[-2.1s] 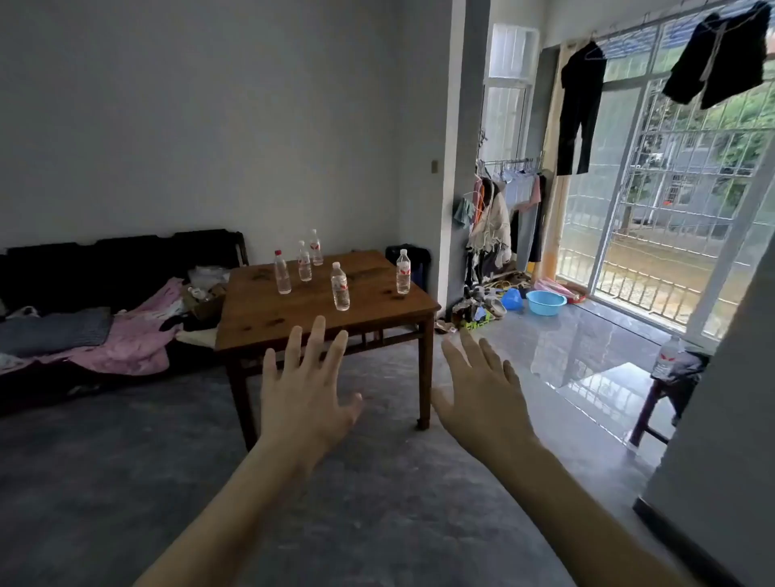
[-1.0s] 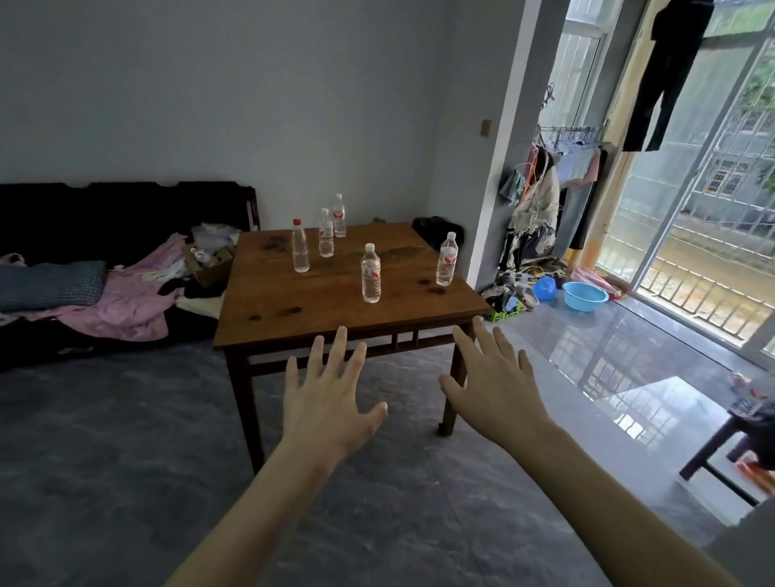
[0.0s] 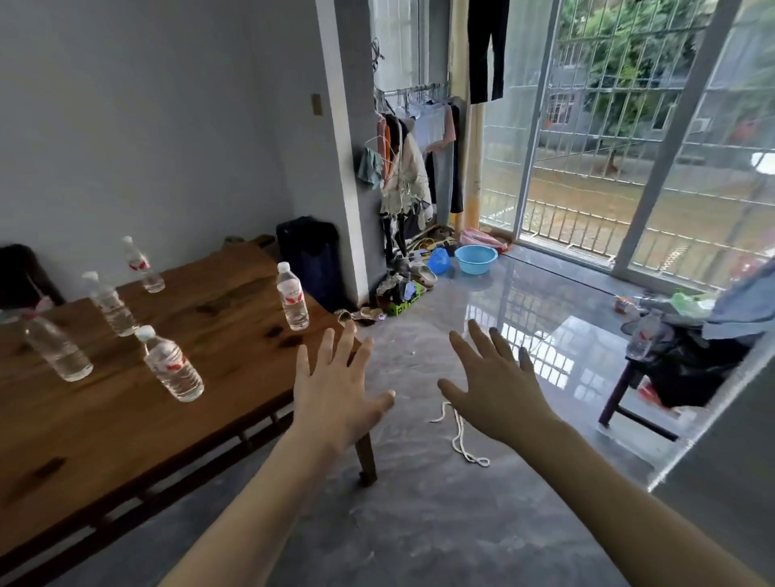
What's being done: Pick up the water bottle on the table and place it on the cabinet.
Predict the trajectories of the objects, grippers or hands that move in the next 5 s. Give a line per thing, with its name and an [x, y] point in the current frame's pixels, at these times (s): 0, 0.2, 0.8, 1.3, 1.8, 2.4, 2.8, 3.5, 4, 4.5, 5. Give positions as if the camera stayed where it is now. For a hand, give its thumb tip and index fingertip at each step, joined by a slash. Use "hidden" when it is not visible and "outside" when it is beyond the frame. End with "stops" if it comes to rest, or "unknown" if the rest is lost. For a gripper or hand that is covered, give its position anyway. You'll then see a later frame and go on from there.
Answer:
left hand: [395, 382]/[371, 325] [415, 331]/[397, 284] [452, 265]/[445, 232] [488, 230]/[478, 205] [462, 207]/[448, 190] [405, 190]/[389, 182] [375, 199]/[358, 196] [327, 190]/[305, 197] [266, 211]/[245, 213] [224, 226]/[203, 232] [190, 246]/[170, 255]
right hand: [437, 376]/[451, 325] [446, 325]/[459, 286] [475, 258]/[489, 234] [511, 223]/[519, 205] [480, 206]/[484, 193] [417, 183]/[416, 173] [382, 189]/[378, 182] [329, 190]/[318, 185] [271, 198]/[259, 196] [229, 221]/[215, 221] [195, 243]/[178, 246]

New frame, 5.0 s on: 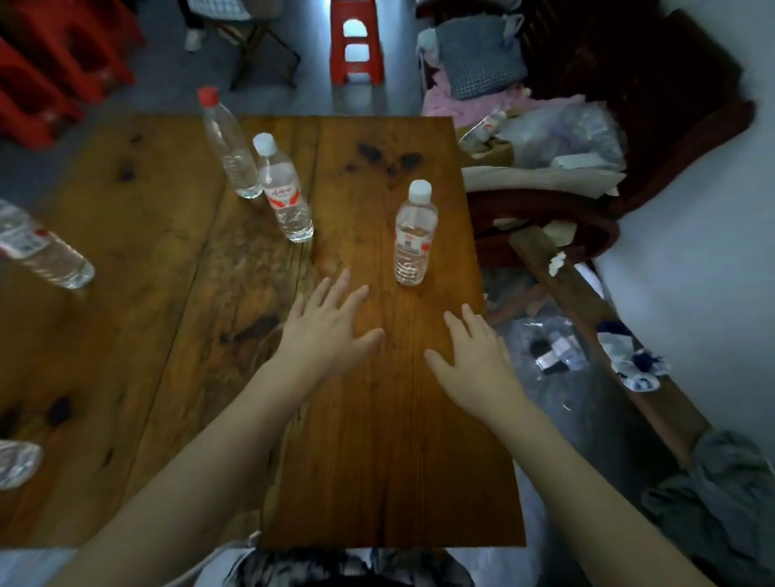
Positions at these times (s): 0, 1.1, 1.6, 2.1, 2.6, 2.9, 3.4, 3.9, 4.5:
clear water bottle with white cap and red-white label: [414, 237] [413, 240] [410, 253] [408, 241] [461, 257] [531, 288] [705, 579] hidden hidden
left hand: [383, 324]/[367, 278] [423, 257]/[416, 207] [419, 259]/[414, 221] [426, 247]/[412, 203] [469, 269]/[473, 209] [541, 315]/[569, 234] outside unknown
right hand: [427, 345]/[450, 306] [422, 311]/[437, 283] [417, 309]/[431, 279] [447, 282]/[443, 291] [504, 289]/[451, 302] [564, 344]/[495, 338] outside/[578, 560] unknown

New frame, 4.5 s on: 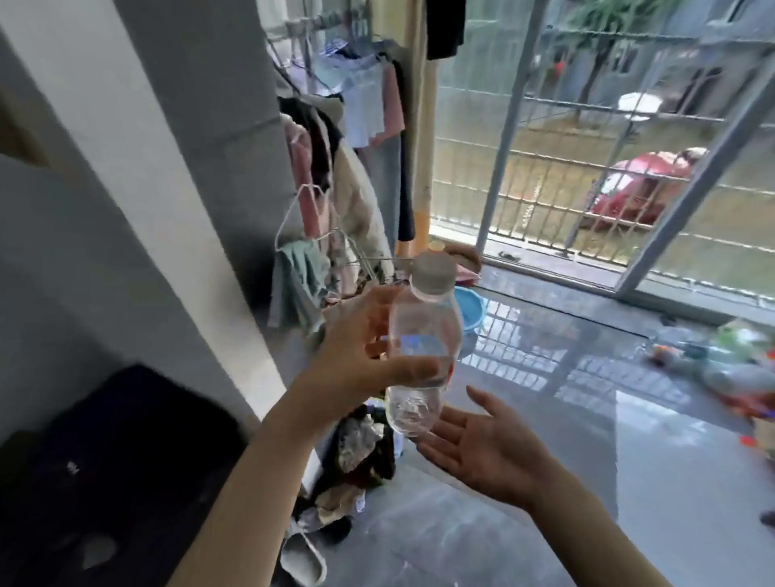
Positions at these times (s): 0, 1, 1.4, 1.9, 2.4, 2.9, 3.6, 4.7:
clear water bottle with white cap and red-white label: [423, 347] outside hidden hidden hidden hidden hidden hidden
right hand: [456, 394]/[419, 419] outside unknown

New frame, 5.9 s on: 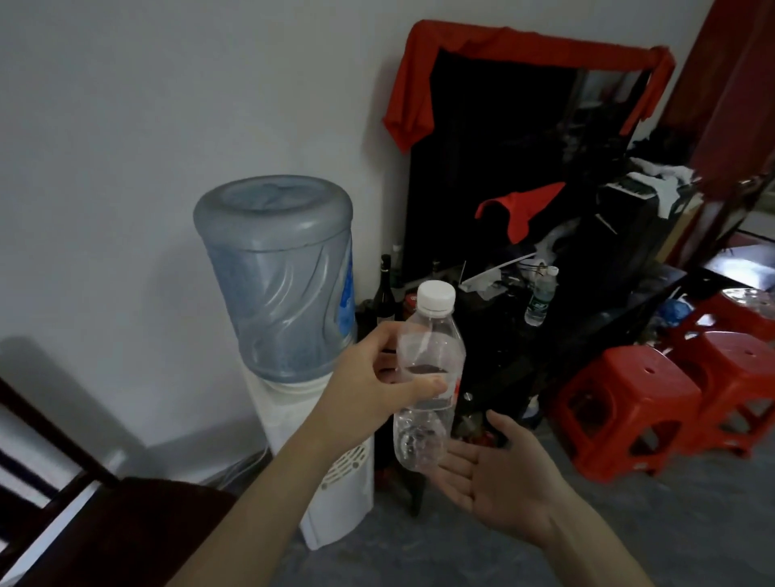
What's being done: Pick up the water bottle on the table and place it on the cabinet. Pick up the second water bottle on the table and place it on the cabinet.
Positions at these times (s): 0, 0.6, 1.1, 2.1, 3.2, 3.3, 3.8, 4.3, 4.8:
clear water bottle with white cap and red-white label: [427, 379] [469, 289] [459, 285] [468, 318] [464, 320] [464, 320] [464, 320] [464, 320] hidden
left hand: [440, 385]/[426, 339] [488, 275]/[479, 251] [474, 271]/[464, 256] [476, 316]/[465, 301] [456, 313]/[443, 286] [451, 308]/[438, 278] [412, 341]/[392, 310] [264, 464]/[203, 442] unknown
right hand: [481, 411]/[431, 448] [500, 311]/[473, 337] [483, 301]/[466, 319] [482, 326]/[469, 332] [481, 302]/[484, 300] [476, 295]/[478, 290] [432, 323]/[427, 307] [281, 440]/[270, 425] outside

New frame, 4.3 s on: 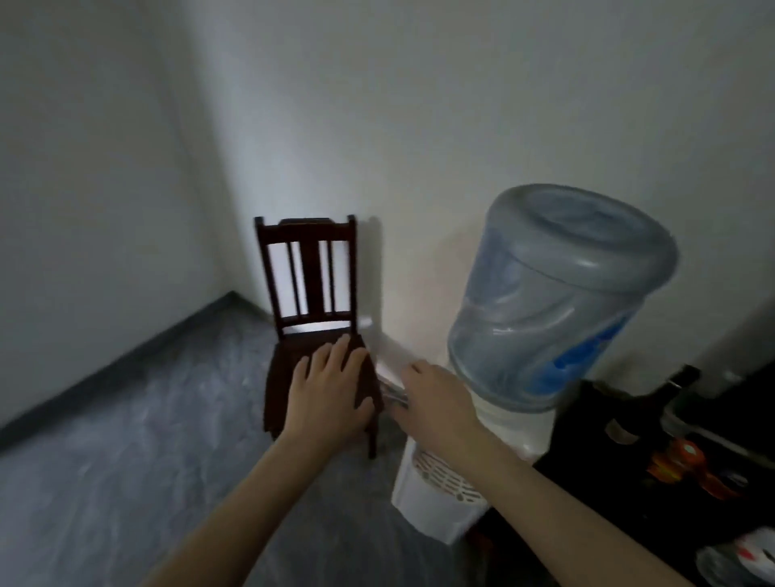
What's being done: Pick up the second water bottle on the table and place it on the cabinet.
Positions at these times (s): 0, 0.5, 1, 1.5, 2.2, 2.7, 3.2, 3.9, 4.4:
left hand: [371, 398]/[361, 347] outside unknown
right hand: [393, 397]/[400, 382] outside/[3, 488] unknown

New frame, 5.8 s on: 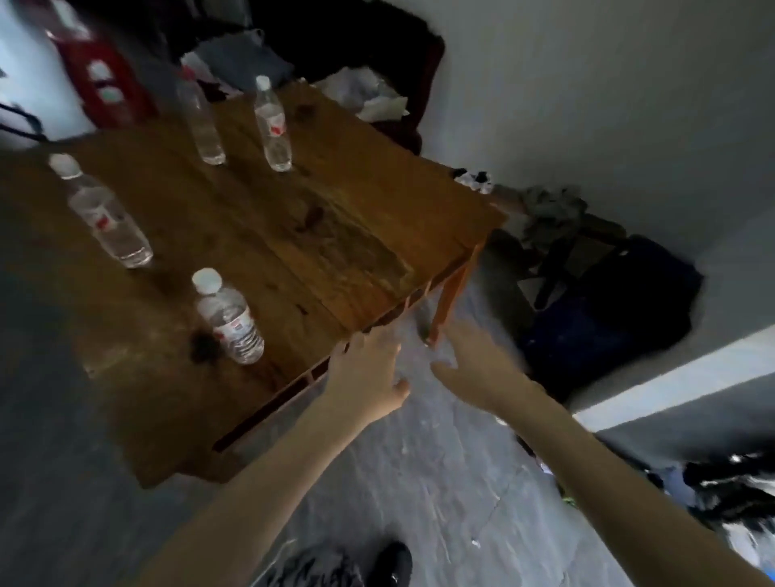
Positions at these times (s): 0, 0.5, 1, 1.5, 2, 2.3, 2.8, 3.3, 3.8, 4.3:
clear water bottle with white cap and red-white label: [230, 320] [230, 320] [230, 320] [228, 311] [263, 246] [319, 221] [415, 183] [492, 222] [713, 450] hidden
left hand: [415, 377]/[400, 336] [283, 378]/[261, 358] [243, 350]/[200, 330] [247, 318]/[214, 290] [277, 253]/[245, 214] [329, 231]/[306, 189] [429, 191]/[420, 154] [494, 233]/[511, 194] [701, 480]/outside unknown
right hand: [429, 359]/[434, 327] [293, 341]/[290, 310] [262, 333]/[254, 307] [259, 332]/[249, 323] [306, 273]/[288, 297] [343, 249]/[321, 272] [437, 229]/[405, 242] [501, 285]/[461, 288] [677, 529]/[601, 474] unknown

